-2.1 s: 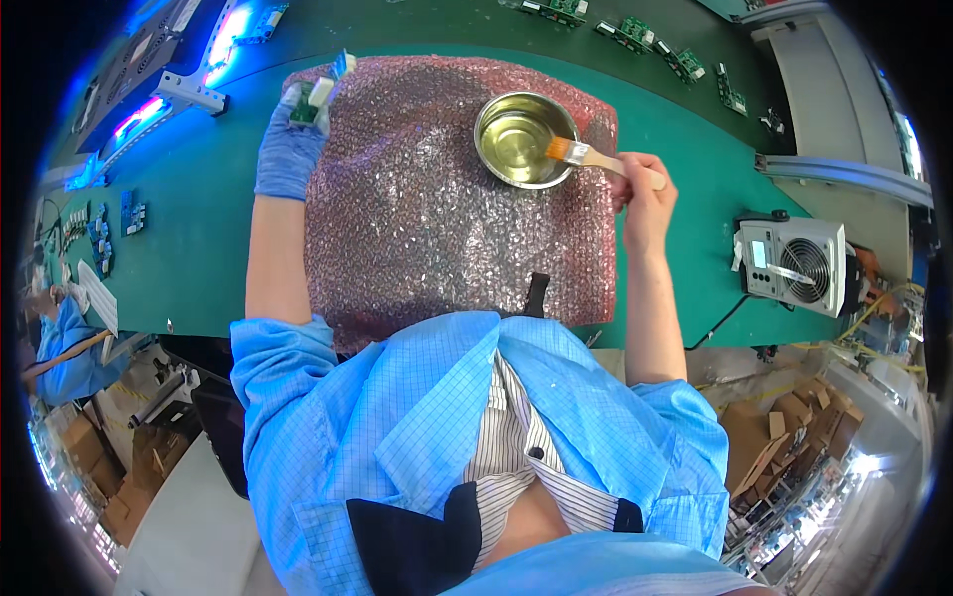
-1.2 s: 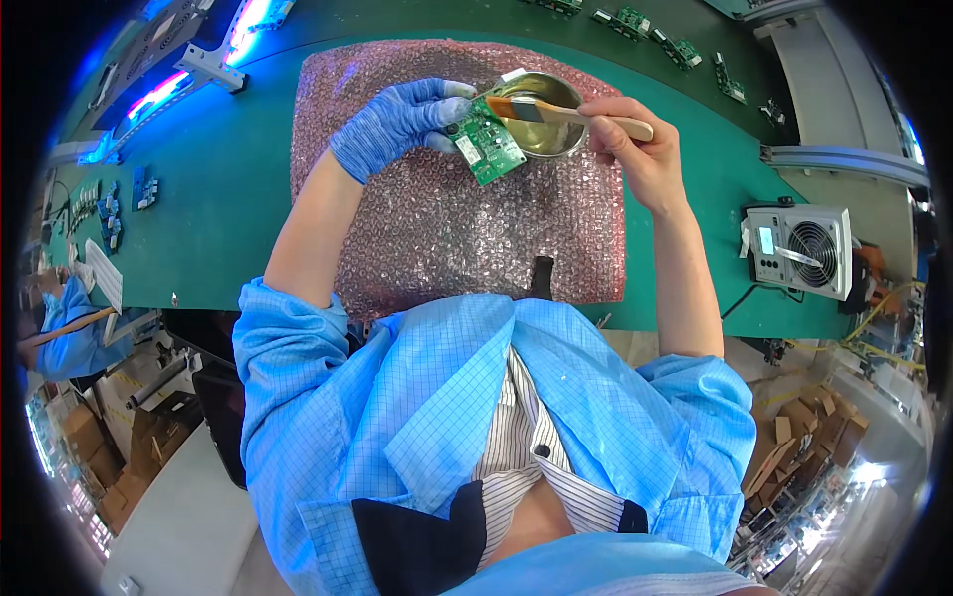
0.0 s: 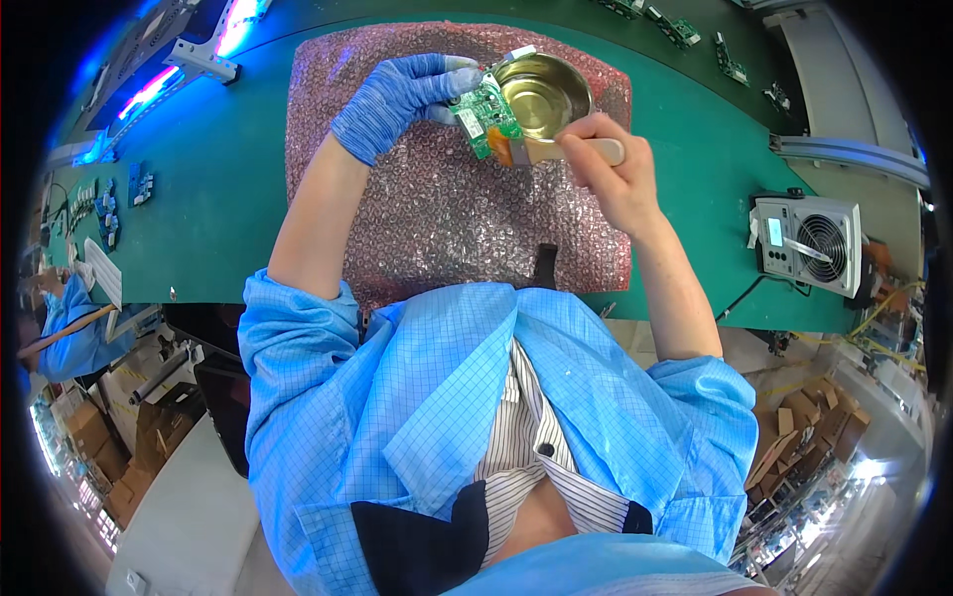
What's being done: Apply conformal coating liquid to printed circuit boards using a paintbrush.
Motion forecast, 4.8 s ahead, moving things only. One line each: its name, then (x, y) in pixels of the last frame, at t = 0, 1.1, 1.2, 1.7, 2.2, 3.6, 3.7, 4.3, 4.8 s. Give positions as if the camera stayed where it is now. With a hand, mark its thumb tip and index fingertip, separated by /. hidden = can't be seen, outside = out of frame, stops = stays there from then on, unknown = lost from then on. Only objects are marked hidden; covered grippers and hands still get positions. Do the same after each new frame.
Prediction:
wooden-handled paintbrush: (551, 149) (549, 118) (544, 122) (585, 125) (594, 122) (620, 113) (613, 118) (659, 125) (588, 86)
green circuit board: (485, 116) (478, 60) (475, 52) (304, 8) (261, 11) (261, 11) (261, 11) hidden hidden
green circuit board: outside outside outside outside outside (423, 42) (430, 47) (437, 60) (476, 105)
left hand: (472, 75)/(476, 68) (445, 48)/(438, 34) (437, 39)/(432, 29) (297, 6)/(304, 5) outside (393, 40)/(401, 40) (394, 42)/(402, 43) (401, 46)/(408, 47) (463, 55)/(477, 59)
right hand: (574, 135)/(568, 138) (575, 109)/(570, 117) (570, 113)/(566, 120) (616, 127)/(609, 128) (626, 125)/(618, 126) (643, 126)/(637, 123) (628, 132)/(626, 131) (685, 128)/(676, 129) (625, 83)/(606, 77)

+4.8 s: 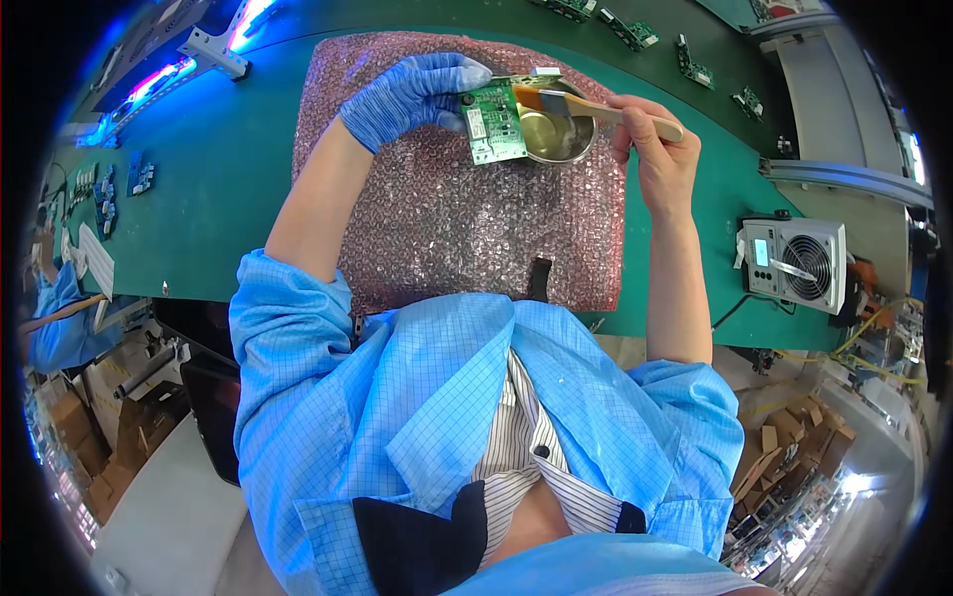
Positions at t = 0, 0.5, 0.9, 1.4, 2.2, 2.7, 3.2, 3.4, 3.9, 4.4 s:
wooden-handled paintbrush: (593, 110) (574, 124) (572, 121) (584, 126) (573, 122) (548, 134) (598, 147) (599, 146) (605, 151) (598, 141)
green circuit board: (494, 122) (502, 127) (501, 119) (499, 122) (488, 79) (465, 48) (300, 1) stops
green circuit board: (573, 7) (573, 7) (573, 7) (573, 7) (573, 7) (573, 7) (573, 7) (573, 7) outside outside
left hand: (476, 72)/(487, 77) (482, 79)/(493, 79) (476, 77)/(484, 72) (482, 80)/(488, 74) (444, 65)/(442, 56) (416, 37)/(414, 32) (323, 2)/(325, 5) outside outside (341, 38)/(342, 30)
right hand: (627, 108)/(610, 102) (600, 116)/(584, 122) (601, 115)/(583, 123) (612, 115)/(595, 123) (602, 117)/(582, 124) (582, 124)/(569, 136) (636, 146)/(618, 152) (638, 147)/(618, 153) (634, 150)/(620, 155) (623, 131)/(614, 142)

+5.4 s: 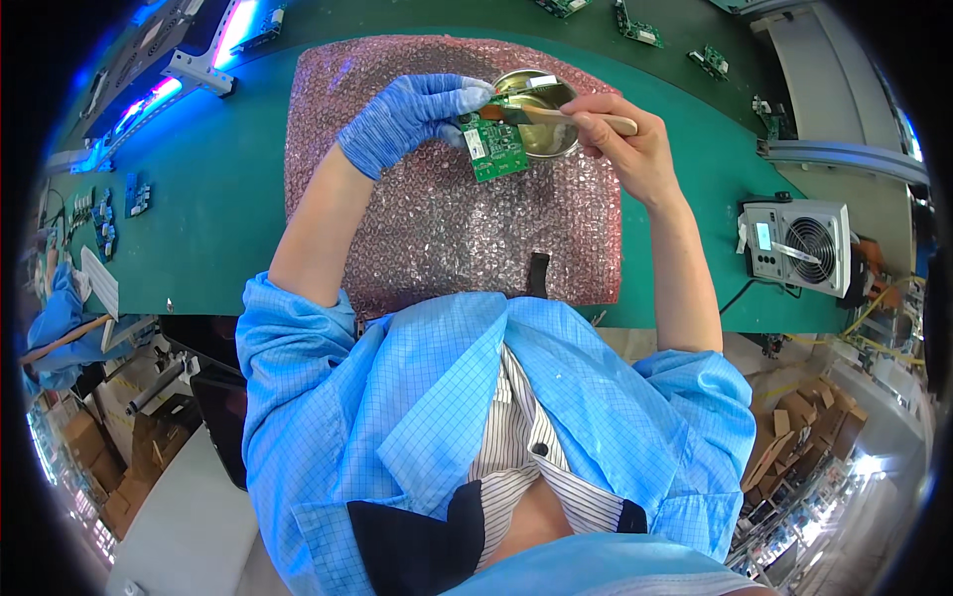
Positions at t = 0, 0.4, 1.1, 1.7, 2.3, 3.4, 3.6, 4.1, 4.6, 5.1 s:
wooden-handled paintbrush: (555, 118) (567, 161) (574, 126) (544, 151) (540, 134) (595, 141) (581, 135) (624, 144) (641, 160) (549, 119)
green circuit board: (494, 146) (484, 125) (485, 129) (476, 89) (457, 53) (285, 3) (285, 3) hidden hidden hidden
green circuit board: (563, 4) hidden hidden hidden hidden (527, 4) (484, 2) (419, 65) (442, 93) (482, 146)
left hand: (473, 96)/(484, 92) (467, 85)/(474, 81) (473, 88)/(478, 80) (443, 69)/(441, 58) (409, 35)/(408, 29) outside/(485, 2) outside/(457, 4) (368, 65)/(367, 58) (395, 67)/(407, 71) (453, 99)/(463, 95)
right hand: (580, 117)/(570, 112) (586, 146)/(579, 149) (594, 120)/(584, 125) (569, 136)/(563, 147) (570, 126)/(563, 138) (626, 137)/(614, 143) (602, 126)/(596, 136) (656, 137)/(644, 145) (668, 151)/(656, 159) (580, 127)/(566, 114)

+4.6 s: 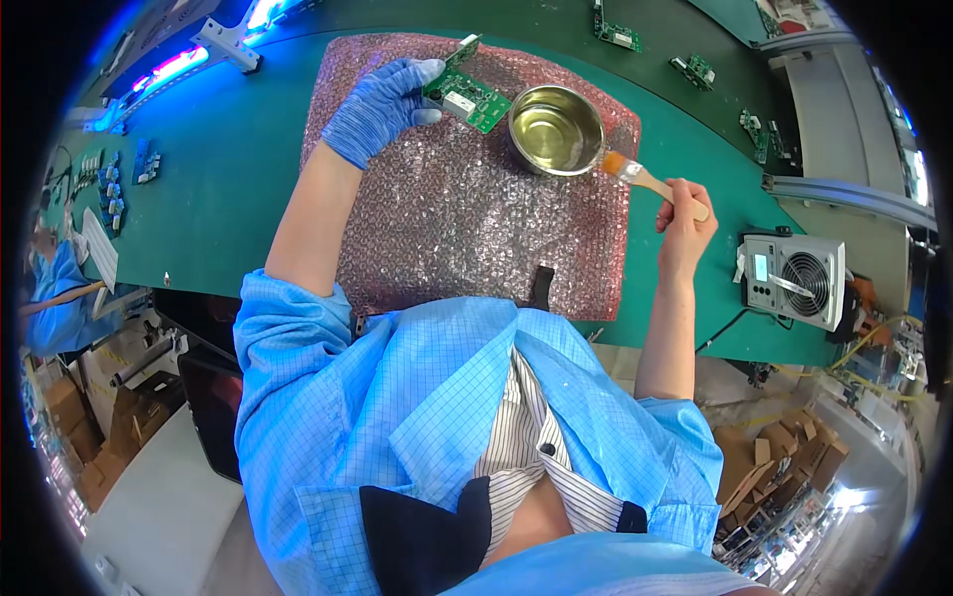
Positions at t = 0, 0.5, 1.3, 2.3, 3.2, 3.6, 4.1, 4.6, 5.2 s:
wooden-handled paintbrush: (654, 185) (574, 137) (568, 143) (580, 140) (563, 140) (600, 154) (606, 162) (594, 157) (653, 176)
green circuit board: (469, 98) (511, 155) (522, 150) (518, 141) (513, 70) (382, 4) outside stops
green circuit board: (616, 34) (616, 34) (616, 34) (616, 34) (616, 34) (616, 34) (616, 34) (539, 0) (460, 50)
left hand: (427, 66)/(438, 72) (482, 105)/(490, 103) (490, 103)/(496, 99) (483, 99)/(488, 92) (462, 63)/(454, 54) (352, 9)/(350, 12) outside (501, 12)/(501, 17) (398, 47)/(410, 50)
right hand: (680, 179)/(667, 185) (604, 148)/(591, 134) (587, 143)/(584, 139) (601, 141)/(595, 144) (589, 128)/(580, 136) (627, 152)/(619, 156) (637, 162)/(626, 168) (618, 151)/(611, 161) (684, 170)/(670, 176)

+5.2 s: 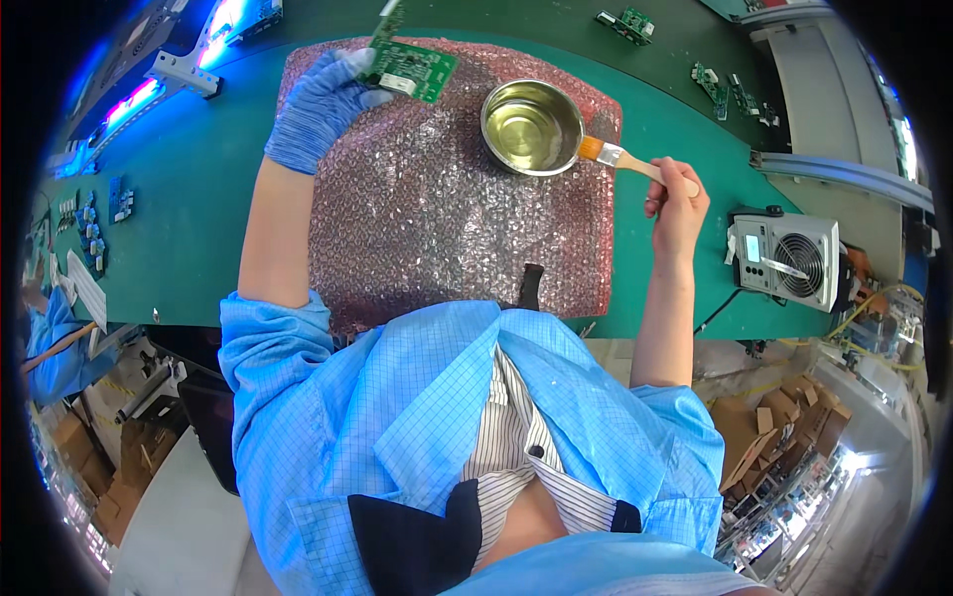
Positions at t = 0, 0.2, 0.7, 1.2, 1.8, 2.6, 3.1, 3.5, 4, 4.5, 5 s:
wooden-handled paintbrush: (637, 167) (648, 160) (565, 143) (560, 184) (558, 177) (561, 166) (561, 149) (581, 141) (604, 154) (613, 158) (582, 150)
green circuit board: (412, 70) (448, 117) (492, 181) (482, 148) (489, 151) (495, 130) (484, 91) (430, 27) (256, 11) stops
green circuit board: (630, 25) (630, 25) (630, 25) (630, 25) (630, 25) (630, 25) (630, 25) (630, 25) (630, 25) outside outside
left hand: (357, 57)/(370, 57) (415, 72)/(417, 78) (479, 116)/(478, 117) (456, 97)/(456, 97) (470, 103)/(464, 100) (461, 95)/(456, 81) (432, 71)/(435, 68) (385, 12)/(395, 15) outside (590, 12)/(574, 17) (366, 1)/outside
right hand: (669, 160)/(656, 166) (681, 159)/(666, 162) (595, 149)/(582, 139) (579, 168)/(576, 170) (573, 161)/(573, 164) (584, 156)/(576, 163) (589, 139)/(580, 150) (614, 142)/(602, 146) (638, 157)/(625, 160) (648, 163)/(634, 166) (604, 142)/(595, 150)

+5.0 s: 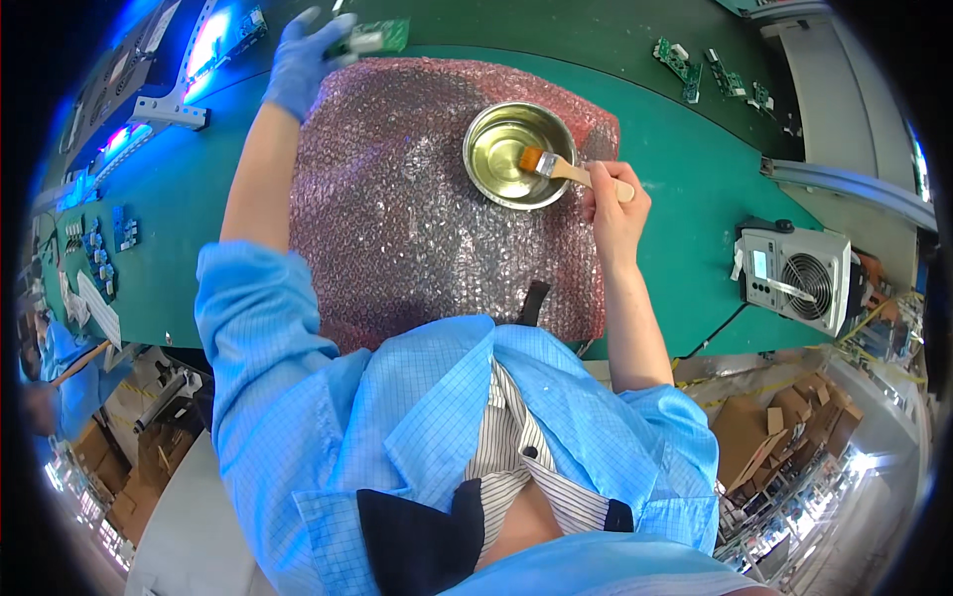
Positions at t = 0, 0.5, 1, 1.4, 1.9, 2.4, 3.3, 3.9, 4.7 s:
wooden-handled paintbrush: (575, 174) (606, 174) (604, 187) (547, 190) (561, 206) (532, 218) (555, 197) (555, 187) (588, 188)
green circuit board: (372, 37) (348, 149) (449, 305) (460, 312) (460, 256) (461, 245) (461, 154) (432, 82) (242, 52)
left hand: (340, 23)/(338, 14) (313, 108)/(333, 105) (447, 152)/(466, 126) (463, 157)/(479, 139) (455, 131)/(465, 116) (458, 135)/(464, 118) (430, 109)/(426, 90) (379, 63)/(395, 59) outside
right hand: (598, 165)/(590, 173) (632, 166)/(622, 175) (644, 191)/(628, 182) (572, 194)/(565, 182) (581, 202)/(577, 199) (547, 207)/(552, 200) (583, 187)/(575, 193) (591, 183)/(581, 188) (625, 189)/(612, 192)

